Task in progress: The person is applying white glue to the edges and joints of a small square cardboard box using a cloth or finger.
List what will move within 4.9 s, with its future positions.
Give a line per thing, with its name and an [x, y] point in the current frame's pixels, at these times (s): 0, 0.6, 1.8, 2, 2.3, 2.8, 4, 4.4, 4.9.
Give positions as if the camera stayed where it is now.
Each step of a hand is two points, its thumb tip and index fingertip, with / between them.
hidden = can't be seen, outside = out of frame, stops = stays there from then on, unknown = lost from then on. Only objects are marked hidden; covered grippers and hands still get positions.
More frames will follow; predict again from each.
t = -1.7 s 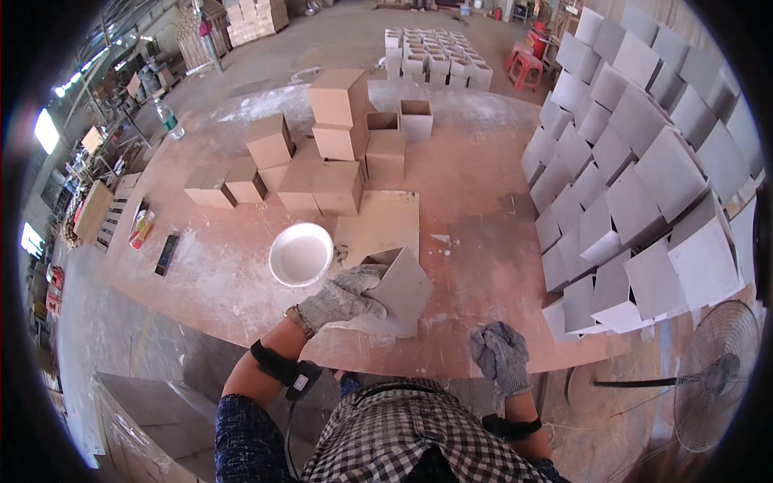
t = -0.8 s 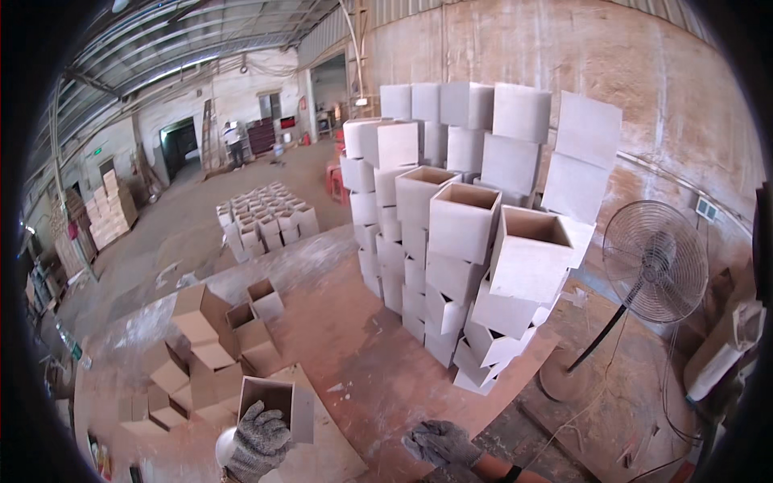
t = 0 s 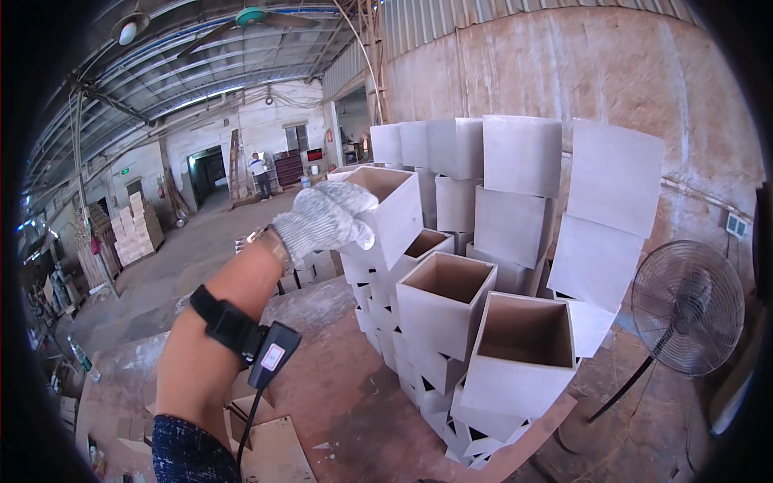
white-coated open square box: [382, 217] [415, 215] [410, 215] [411, 216] [403, 217] stops
left hand: [366, 243]/[366, 214] [394, 223]/[391, 196] [401, 220]/[388, 194] [406, 218]/[392, 193] [400, 220]/[383, 193] [410, 216]/[395, 190] outside/[208, 470] [196, 414]/[179, 390] [197, 370]/[187, 360]
right hand: outside/[411, 482] [432, 480]/[418, 476] outside/[410, 481] outside [431, 482]/[421, 474] outside outside outside outside

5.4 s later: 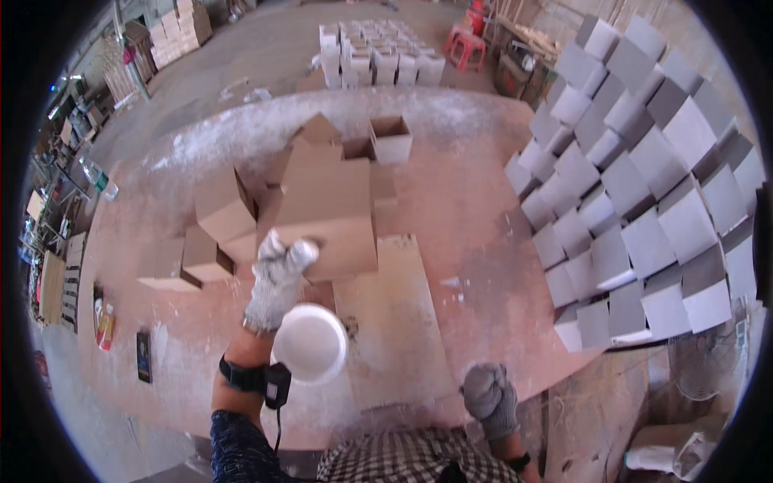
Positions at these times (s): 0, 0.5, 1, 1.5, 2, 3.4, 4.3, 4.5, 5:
brown open square box: [329, 220] [353, 421] [380, 394] [380, 393] [382, 391] [393, 391] [392, 387] [400, 391] [407, 389]
small dark glue scraper: hidden hidden [409, 378] [394, 376] [420, 395] [390, 350] [397, 407] [392, 340] [411, 343]
left hand: [314, 255]/[306, 244] [353, 450]/[349, 443] [397, 423]/[393, 415] [399, 417]/[393, 406] [400, 417]/[395, 408] [413, 416]/[401, 408] [417, 419]/[404, 411] [419, 420]/[409, 406] [435, 413]/[424, 403]
right hand: [499, 374]/[491, 367] [428, 347]/[423, 346] [404, 386]/[412, 374] [404, 385]/[407, 377] [411, 387]/[420, 381] [387, 361]/[397, 357] [387, 392]/[396, 386] [389, 353]/[400, 352] [410, 358]/[415, 351]

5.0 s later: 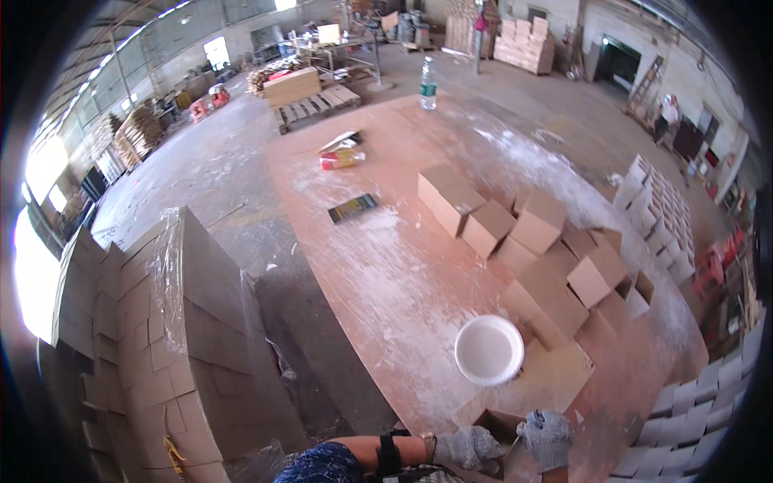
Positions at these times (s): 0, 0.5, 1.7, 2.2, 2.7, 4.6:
brown open square box: [504, 440] [507, 428] hidden [508, 422] hidden hidden
left hand: [493, 471]/[492, 459] [492, 464]/[499, 451] [510, 427]/[511, 418] [502, 448]/[505, 439] [431, 311]/[433, 311] [462, 352]/[467, 357]
right hand: [523, 426]/[532, 426] [535, 421]/[545, 419] [523, 431]/[525, 431] [529, 433]/[545, 419] [531, 439]/[542, 445] [523, 412]/[547, 415]

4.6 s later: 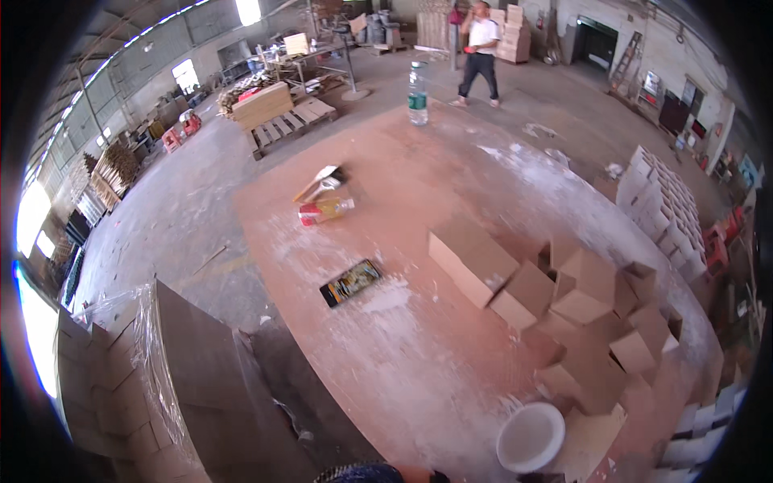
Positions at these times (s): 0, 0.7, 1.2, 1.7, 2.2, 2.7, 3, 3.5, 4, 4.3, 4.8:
left hand: [510, 470]/[512, 465] outside outside outside [324, 313]/[309, 314] [326, 298]/[316, 291] [335, 290]/[323, 285] [377, 227]/[362, 227] [440, 479]/[444, 468] outside outside
right hand: outside/[584, 478] outside outside outside outside outside outside outside outside outside outside

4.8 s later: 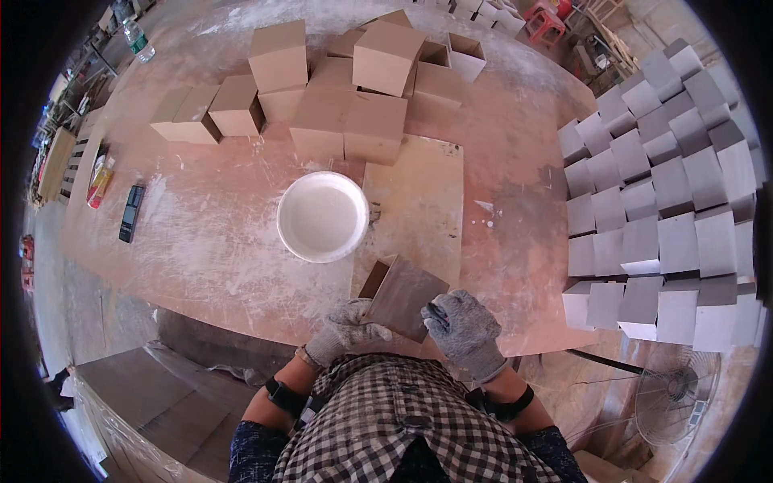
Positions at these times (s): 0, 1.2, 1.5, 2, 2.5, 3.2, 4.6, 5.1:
brown open square box: [403, 297] [413, 282] [423, 257] stops
small dark glue scraper: [437, 313] [438, 308] [470, 221] [432, 214] [417, 237] [401, 209] [446, 218] [427, 250]
left hand: [388, 338]/[387, 316] [409, 317]/[399, 299] [414, 294]/[412, 277] [410, 293]/[410, 284] [412, 295]/[416, 285] [416, 296]/[417, 283] [411, 294]/[417, 282] [409, 297]/[414, 282]
right hand: [433, 313]/[440, 301] [433, 298]/[445, 297] [462, 229]/[469, 226] [426, 228]/[438, 227] [416, 247]/[427, 246] [401, 225]/[410, 222] [444, 219]/[453, 224] [430, 250]/[440, 250]

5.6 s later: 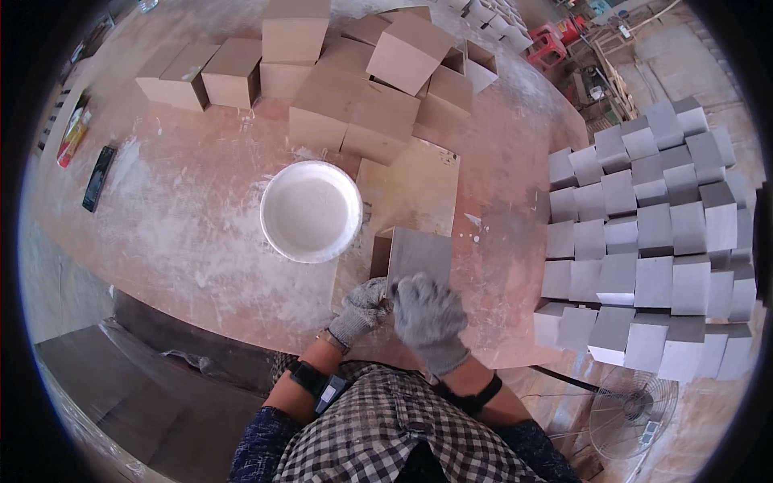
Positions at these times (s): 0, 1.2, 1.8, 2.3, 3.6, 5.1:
brown open square box: [413, 262] [409, 260] [410, 259] [410, 260] [400, 259] [350, 321]
small dark glue scraper: [396, 290] [446, 220] [451, 308] [421, 223] hidden [383, 285]
left hand: [390, 305]/[400, 289] [390, 303]/[398, 287] [381, 301]/[392, 281] [385, 304]/[395, 285] [384, 288]/[386, 273] [317, 309]/[329, 299]
right hand: [402, 280]/[412, 277] [435, 223]/[442, 221] [433, 312]/[436, 299] [415, 224]/[423, 222] [496, 325]/[497, 328] [374, 286]/[383, 280]

